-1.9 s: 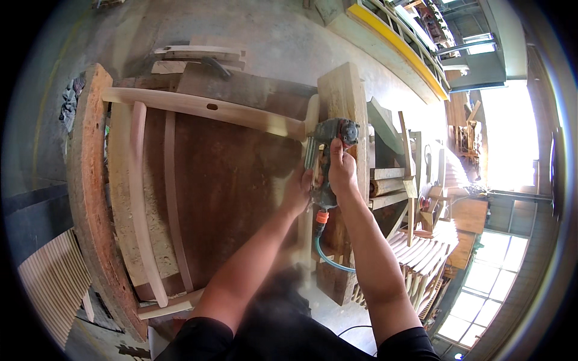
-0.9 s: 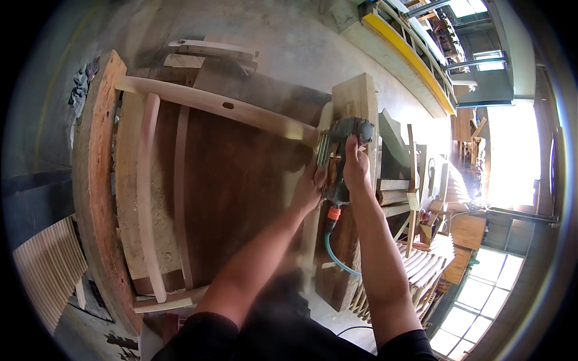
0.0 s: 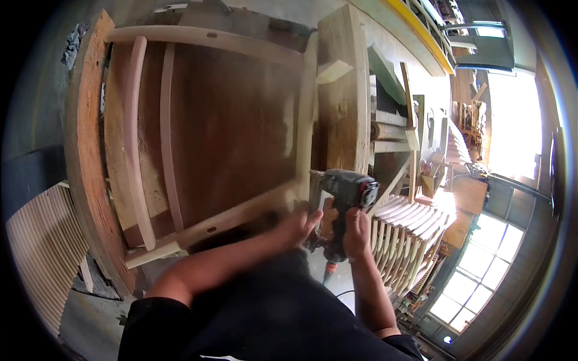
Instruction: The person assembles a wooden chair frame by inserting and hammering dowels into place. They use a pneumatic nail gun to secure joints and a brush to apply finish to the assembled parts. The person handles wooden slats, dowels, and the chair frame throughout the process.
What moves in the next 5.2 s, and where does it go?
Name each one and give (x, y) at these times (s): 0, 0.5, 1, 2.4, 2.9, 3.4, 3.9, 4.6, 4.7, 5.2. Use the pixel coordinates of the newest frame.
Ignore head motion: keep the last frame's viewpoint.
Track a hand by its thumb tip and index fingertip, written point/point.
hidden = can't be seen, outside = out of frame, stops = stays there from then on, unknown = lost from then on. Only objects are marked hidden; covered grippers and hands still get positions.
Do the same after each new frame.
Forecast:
pneumatic nail gun: (340, 206) (319, 224) (316, 220) (389, 127) (391, 140) (391, 140) hidden hidden hidden hidden
left hand: (318, 210)/(310, 217) (308, 228)/(301, 232) (304, 226)/(304, 224) (281, 252)/(273, 247) (284, 236)/(276, 228) (260, 244)/(255, 241) (291, 305)/(286, 303) (271, 329)/(273, 324) (270, 333)/(272, 327) (267, 332)/(270, 326)
right hand: (352, 207)/(338, 212) (326, 227)/(318, 229) (319, 221)/(314, 228) (385, 146)/(396, 129) (378, 217)/(388, 209) (304, 317)/(312, 316) (255, 338)/(256, 335) (234, 346)/(228, 343) (237, 349)/(231, 345) outside

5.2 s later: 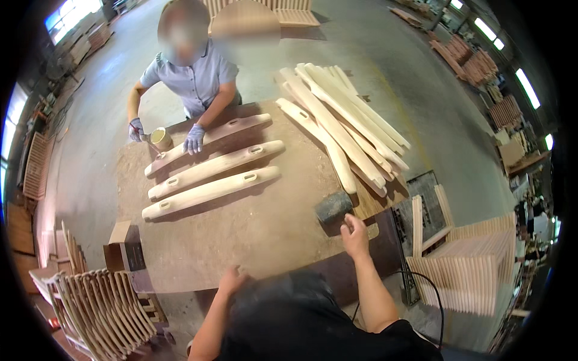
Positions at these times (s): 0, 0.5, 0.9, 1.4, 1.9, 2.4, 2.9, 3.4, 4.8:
U-shaped wooden chair frame: (436, 237) (436, 237) (436, 237) (436, 237) (436, 237) (436, 231) (456, 202) (483, 187) (174, 242)
left hand: (247, 272)/(238, 266) (249, 296)/(247, 296) (252, 276)/(250, 275) (280, 287)/(277, 289) (323, 280)/(314, 284) (349, 251)/(339, 254) (335, 340)/(325, 343) (370, 264)/(349, 252) (109, 222)/(98, 220)
right hand: (343, 227)/(346, 216) (322, 202)/(323, 201) (345, 256)/(344, 257) (388, 273)/(388, 271) (410, 234)/(416, 234) (415, 225)/(420, 224) (462, 178)/(463, 176) (550, 216)/(549, 203) (270, 161)/(283, 151)

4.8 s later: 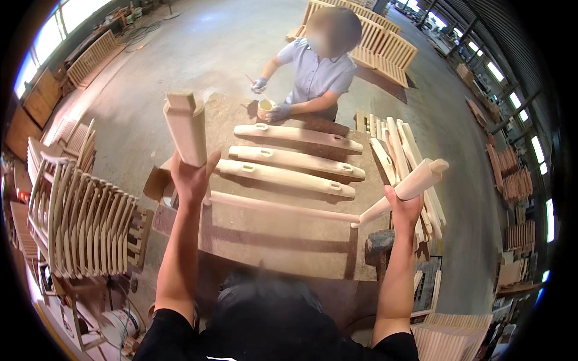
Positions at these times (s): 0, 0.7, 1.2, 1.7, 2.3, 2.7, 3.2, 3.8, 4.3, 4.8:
U-shaped wooden chair frame: (284, 209) (295, 203) (304, 198) (304, 203) (313, 215) (310, 216) (309, 214) (313, 214) (304, 212) (304, 212)
curved wooden rail with two mortises: (285, 178) (285, 178) (283, 184) (272, 152) (397, 79) (399, 119) (410, 131) (423, 141) (406, 136) (369, 110)
left hand: (217, 153)/(199, 144) (261, 167)/(259, 166) (275, 176)/(271, 182) (274, 148)/(269, 143) (376, 88)/(384, 66) (372, 130)/(379, 105) (379, 123)/(396, 115) (399, 132)/(419, 118) (388, 129)/(408, 115) (358, 135)/(391, 99)
right hand: (389, 187)/(398, 185) (395, 183)/(412, 181) (400, 191)/(420, 190) (388, 195)/(408, 193) (384, 173)/(403, 169) (384, 167)/(399, 170) (382, 166)/(399, 167) (401, 182)/(416, 179) (444, 80)/(439, 96) (407, 100)/(406, 102)

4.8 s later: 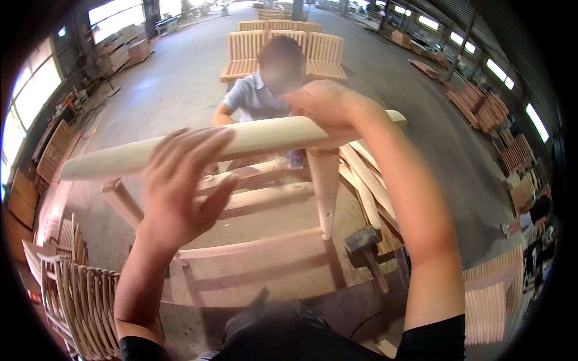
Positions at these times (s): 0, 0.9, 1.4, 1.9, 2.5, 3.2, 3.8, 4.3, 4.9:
U-shaped wooden chair frame: (253, 245) (226, 249) (221, 248) (215, 248) (201, 250) (238, 247) (249, 248) stops
curved wooden rail with two mortises: (244, 140) (157, 136) (148, 136) (154, 125) (146, 136) (181, 149) (241, 140) (243, 141) (227, 143)
rubber mallet with wooden handle: (366, 251) (366, 251) (366, 251) (366, 251) (366, 251) (366, 251) (363, 247) (355, 261) (489, 40)
left hand: (224, 174)/(226, 131) (82, 156)/(108, 128) (86, 147)/(102, 128) (92, 139)/(103, 122) (93, 138)/(102, 123) (85, 164)/(96, 149) (73, 183)/(71, 168) (66, 174)/(78, 162) (89, 162)/(97, 153)
right hand: (291, 106)/(301, 106) (265, 135)/(264, 116) (269, 133)/(267, 115) (244, 134)/(253, 111) (120, 96)/(145, 103) (293, 78)/(302, 81) (371, 252)/(378, 248) (346, 262)/(349, 267) (471, 67)/(474, 70)

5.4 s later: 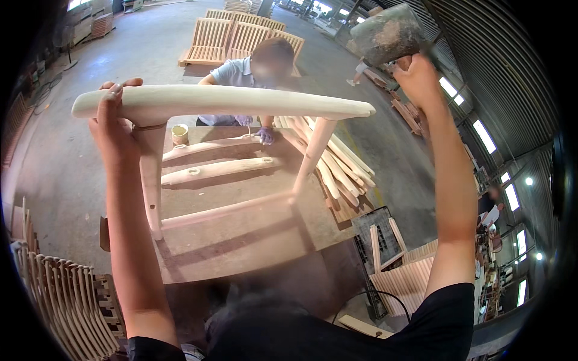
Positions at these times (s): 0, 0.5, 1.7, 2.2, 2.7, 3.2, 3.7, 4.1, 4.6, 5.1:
U-shaped wooden chair frame: (229, 210) (196, 215) (227, 204) (248, 201) (230, 197) (325, 185) (307, 187) (278, 191) (295, 184) (310, 185)
curved wooden rail with two mortises: (230, 100) (207, 95) (221, 99) (233, 105) (251, 47) (333, 103) (302, 99) (280, 93) (291, 95) (308, 104)
rubber mallet with wooden handle: (393, 45) outside (342, 35) (365, 108) (318, 245) (305, 247) (311, 228) (328, 157) (290, 215) (416, 128)
left hand: (116, 90)/(119, 82) (125, 84)/(126, 80) (106, 98)/(113, 86) (97, 115)/(106, 101) (136, 101)/(103, 85) (308, 109)/(320, 84) (289, 104)/(271, 83) (288, 89)/(258, 82) (299, 100)/(274, 86) (314, 124)/(299, 105)
right hand: (395, 71)/(397, 70) (374, 35)/(382, 28) (371, 42)/(382, 43) (357, 131)/(366, 124) (313, 261)/(314, 260) (308, 259)/(313, 257) (310, 240)/(314, 236) (317, 174)/(322, 163) (291, 230)/(297, 229) (396, 144)/(396, 144)

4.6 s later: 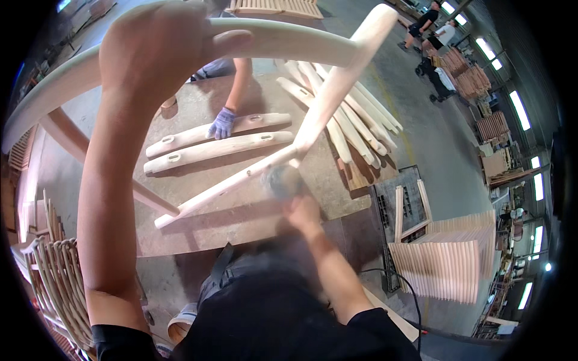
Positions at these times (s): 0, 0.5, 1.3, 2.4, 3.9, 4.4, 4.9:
U-shaped wooden chair frame: (230, 184) (257, 183) (271, 178) (276, 167) (297, 169) (282, 171) (279, 173)
curved wooden rail with two mortises: (212, 38) (250, 44) (265, 53) (228, 33) (264, 53) (230, 45) (219, 55)
rubber mallet with wooden handle: (285, 185) (459, 89) (452, 104) (260, 214) (302, 206) (322, 189) (324, 192)
left hand: (228, 42)/(180, 34) (268, 77)/(231, 50) (269, 79)/(258, 50) (221, 53)/(217, 17) (283, 47)/(242, 42) (221, 66)/(235, 25) (187, 69)/(209, 32)
right hand: (285, 203)/(294, 202) (429, 112)/(428, 110) (435, 35)/(438, 40) (264, 230)/(271, 226) (295, 220)/(297, 221) (313, 197)/(314, 202) (316, 205)/(322, 204)

